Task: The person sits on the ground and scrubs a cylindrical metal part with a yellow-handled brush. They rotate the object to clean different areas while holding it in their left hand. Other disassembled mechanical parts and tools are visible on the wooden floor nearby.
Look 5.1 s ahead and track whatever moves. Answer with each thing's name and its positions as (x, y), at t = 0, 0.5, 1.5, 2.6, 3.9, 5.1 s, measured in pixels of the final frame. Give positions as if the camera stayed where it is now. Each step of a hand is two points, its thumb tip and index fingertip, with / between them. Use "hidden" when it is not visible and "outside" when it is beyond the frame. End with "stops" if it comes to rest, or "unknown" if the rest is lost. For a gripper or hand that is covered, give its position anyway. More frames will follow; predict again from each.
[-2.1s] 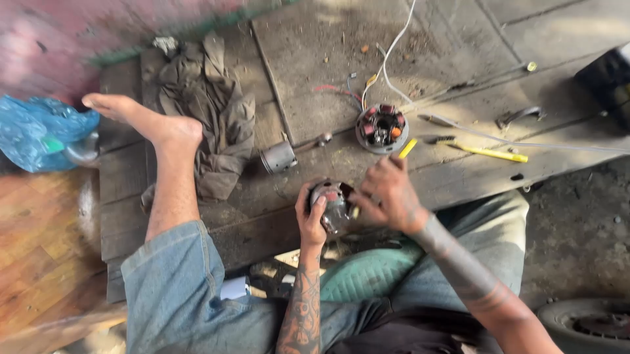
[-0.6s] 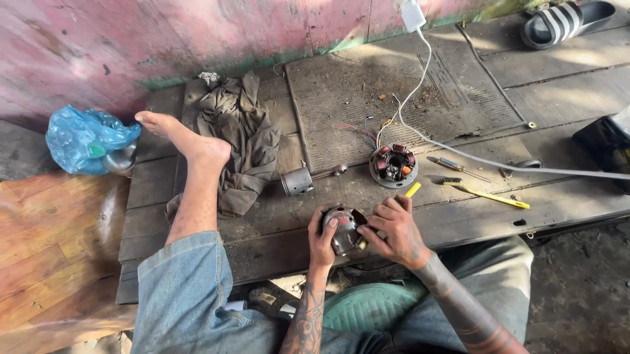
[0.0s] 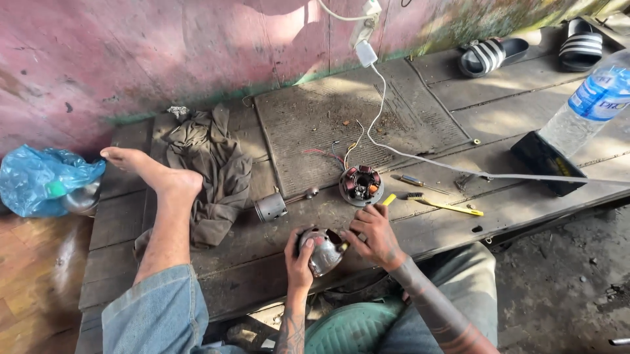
left hand: (311, 240)/(313, 230) (312, 237)/(312, 229) (304, 240)/(311, 223) (314, 237)/(297, 211) (320, 240)/(322, 225) (317, 240)/(321, 226)

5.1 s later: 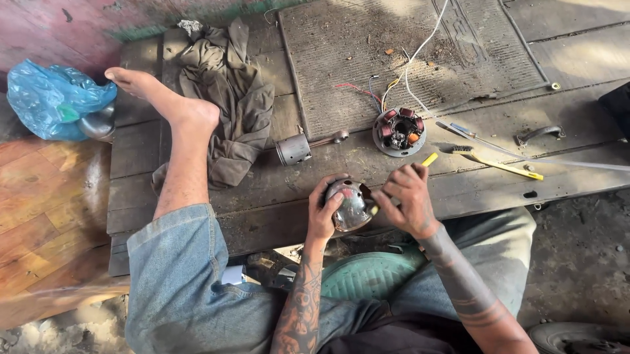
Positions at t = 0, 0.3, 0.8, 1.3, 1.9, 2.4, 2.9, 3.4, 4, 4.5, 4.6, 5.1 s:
yellow-handled wire brush: (404, 184) (402, 179) (401, 183) (400, 179) (397, 190) (407, 181) (416, 176) (416, 180) (401, 189) (397, 185) (398, 180) (402, 179)
right hand: (374, 194)/(386, 201) (375, 184)/(386, 193) (373, 188)/(384, 198) (371, 186)/(383, 195) (370, 198)/(381, 207) (383, 184)/(391, 194) (384, 179)/(396, 187) (382, 187)/(394, 192) (365, 199)/(377, 205) (359, 199)/(372, 204) (366, 188)/(375, 195) (369, 187)/(379, 193)

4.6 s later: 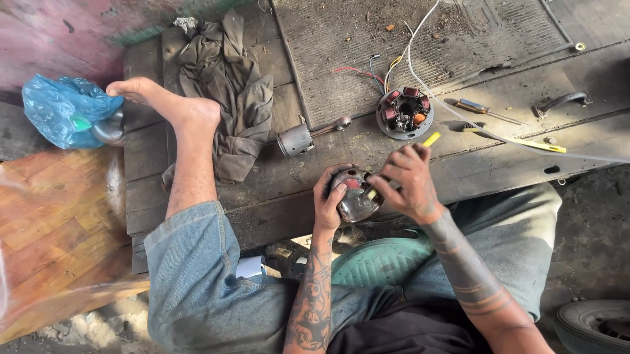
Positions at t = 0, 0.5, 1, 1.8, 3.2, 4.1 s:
yellow-handled wire brush: (403, 165) (407, 164) (416, 157) (397, 174) (404, 169) (413, 159)
right hand: (369, 176)/(380, 183) (373, 175)/(384, 180) (378, 168)/(393, 174) (358, 192)/(375, 195) (366, 182)/(381, 188) (374, 172)/(389, 178)

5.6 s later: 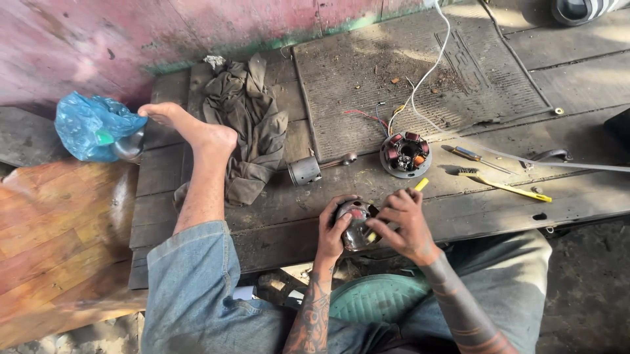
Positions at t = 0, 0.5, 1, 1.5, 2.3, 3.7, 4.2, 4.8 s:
yellow-handled wire brush: (398, 209) (406, 206) (415, 202) (421, 201) (419, 205) (410, 211) stops
right hand: (368, 221)/(378, 227) (378, 213)/(388, 220) (385, 206)/(398, 213) (392, 198)/(404, 211) (389, 210)/(400, 217) (376, 220)/(389, 226) stops

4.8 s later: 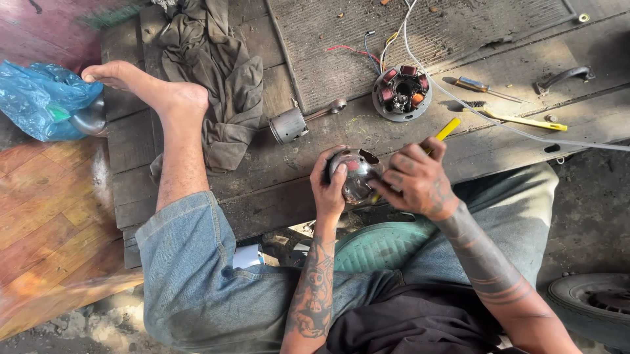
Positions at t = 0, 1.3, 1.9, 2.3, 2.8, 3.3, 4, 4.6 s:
yellow-handled wire brush: (415, 160) (400, 158) (402, 150) (410, 159) (406, 167) (404, 160) (401, 157) (409, 151)
left hand: (343, 166)/(345, 150) (327, 167)/(343, 149) (340, 169)/(341, 158) (347, 167)/(346, 156) (353, 170)/(351, 158) (348, 170)/(349, 159) (345, 167)/(344, 161) (355, 161)/(348, 156)
right hand: (370, 177)/(389, 184) (376, 162)/(386, 169) (372, 161)/(386, 166) (369, 177)/(386, 185) (368, 184)/(388, 192) (375, 167)/(392, 178) (370, 164)/(385, 172) (372, 173)/(388, 177)

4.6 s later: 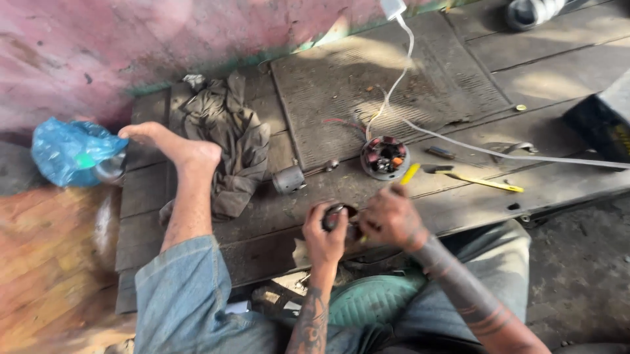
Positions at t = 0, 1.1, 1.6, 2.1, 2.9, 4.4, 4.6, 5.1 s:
yellow-handled wire brush: (389, 202) (388, 198) (393, 188) (389, 192) (387, 222) (379, 226) stops
left hand: (344, 208)/(338, 204) (338, 200)/(333, 198) (339, 201)/(337, 200) (336, 200)/(332, 199) (328, 211)/(329, 205) stops
right hand: (358, 220)/(372, 223) (357, 209)/(371, 218) (361, 194)/(375, 206) (356, 199)/(372, 210) (382, 220)/(377, 219) (376, 225)/(371, 217) (373, 232)/(370, 219) (376, 230)/(372, 225)

